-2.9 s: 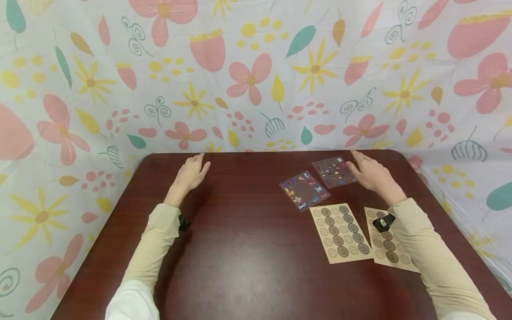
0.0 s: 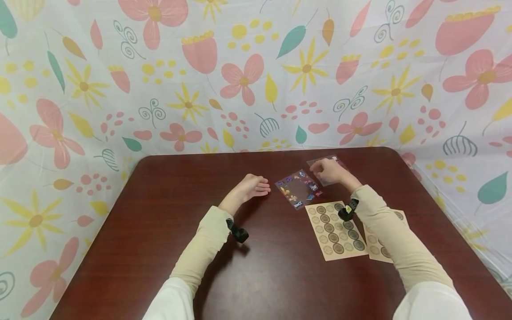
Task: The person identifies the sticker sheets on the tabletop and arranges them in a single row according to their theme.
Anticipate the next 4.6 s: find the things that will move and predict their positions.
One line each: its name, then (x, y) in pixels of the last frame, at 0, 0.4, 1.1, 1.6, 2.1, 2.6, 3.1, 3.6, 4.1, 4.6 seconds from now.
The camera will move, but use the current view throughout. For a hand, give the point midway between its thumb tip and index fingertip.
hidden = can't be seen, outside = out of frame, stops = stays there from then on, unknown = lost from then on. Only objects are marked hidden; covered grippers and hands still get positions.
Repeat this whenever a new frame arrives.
left hand: (274, 180) (280, 182) (287, 185) (287, 184) (286, 186) (287, 186) (288, 187) (293, 186) (297, 182) (298, 179)

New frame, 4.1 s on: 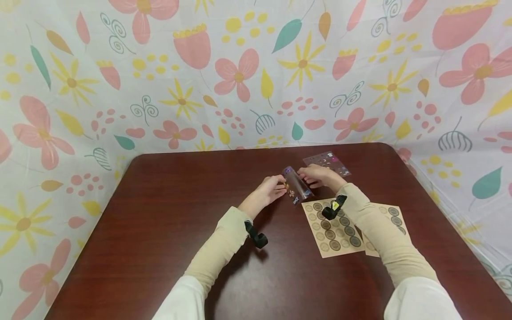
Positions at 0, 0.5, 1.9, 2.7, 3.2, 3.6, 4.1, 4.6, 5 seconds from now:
clear sticker sheet with colorful butterfly border: (297, 184) (295, 181) (291, 182) (285, 182) (278, 183) (273, 184) (269, 184) (264, 184) (259, 185)
left hand: (294, 179) (294, 177) (282, 178) (275, 178) (268, 178) (263, 180) (259, 180) (253, 181) (250, 181)
right hand: (307, 177) (302, 173) (309, 172) (306, 175) (300, 175) (296, 176) (292, 177) (287, 177) (282, 178)

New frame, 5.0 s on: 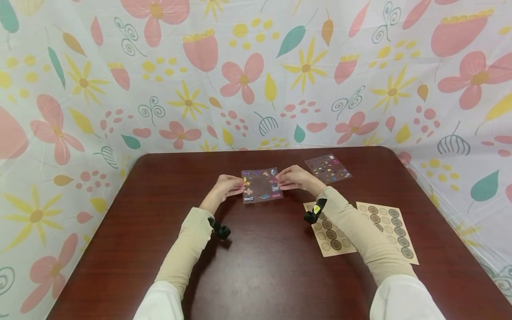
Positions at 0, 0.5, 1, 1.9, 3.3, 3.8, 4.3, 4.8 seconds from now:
clear sticker sheet with colorful butterfly border: (262, 185) (254, 186) (249, 185) (241, 188) (224, 192) (216, 194) (211, 195) (205, 198)
left hand: (253, 181) (245, 181) (241, 183) (232, 184) (217, 187) (209, 187) (203, 189) (198, 190)
right hand: (285, 178) (279, 178) (274, 179) (265, 182) (248, 187) (241, 187) (237, 188) (234, 192)

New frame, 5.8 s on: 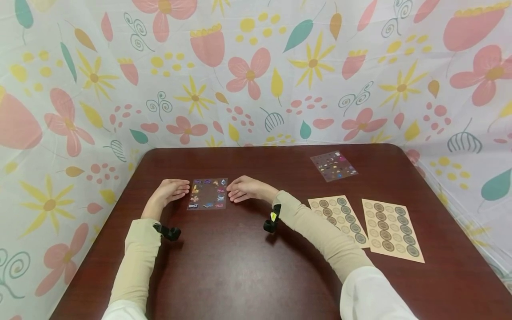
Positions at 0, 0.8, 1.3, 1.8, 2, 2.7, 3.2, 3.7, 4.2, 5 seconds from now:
left hand: (196, 182) (197, 181) (207, 179) (214, 177) (217, 177) (232, 175) (245, 174) (260, 172) unknown
right hand: (236, 189) (243, 179) (250, 174) (255, 172) (258, 170) (276, 166) (288, 165) (302, 163) (315, 161) (327, 149)

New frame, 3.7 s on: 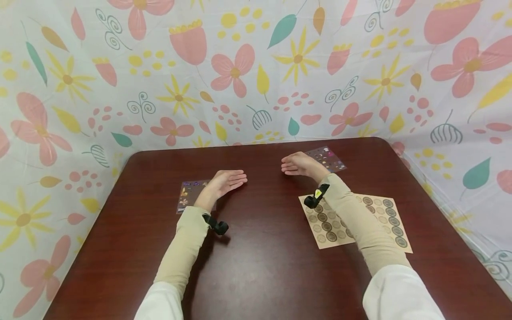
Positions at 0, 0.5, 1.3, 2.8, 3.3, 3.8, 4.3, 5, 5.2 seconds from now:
right hand: (291, 160) (304, 158) (315, 145) (339, 150) (339, 152) (338, 153) (342, 150) (338, 156) (336, 156)

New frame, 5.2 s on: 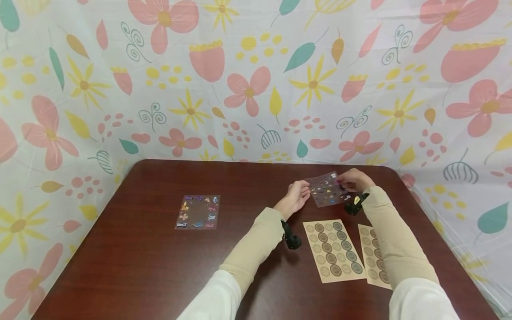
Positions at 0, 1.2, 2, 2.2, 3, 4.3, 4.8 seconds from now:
clear sticker sheet with small scattered colorful stickers: (327, 188) (328, 186) (324, 188) (318, 190) (307, 188) (294, 186) (288, 187)
left hand: (319, 183) (320, 184) (318, 187) (314, 187) (301, 188) (285, 185) (279, 186)
right hand: (344, 181) (343, 174) (340, 181) (336, 185) (326, 185) (314, 183) (309, 183)

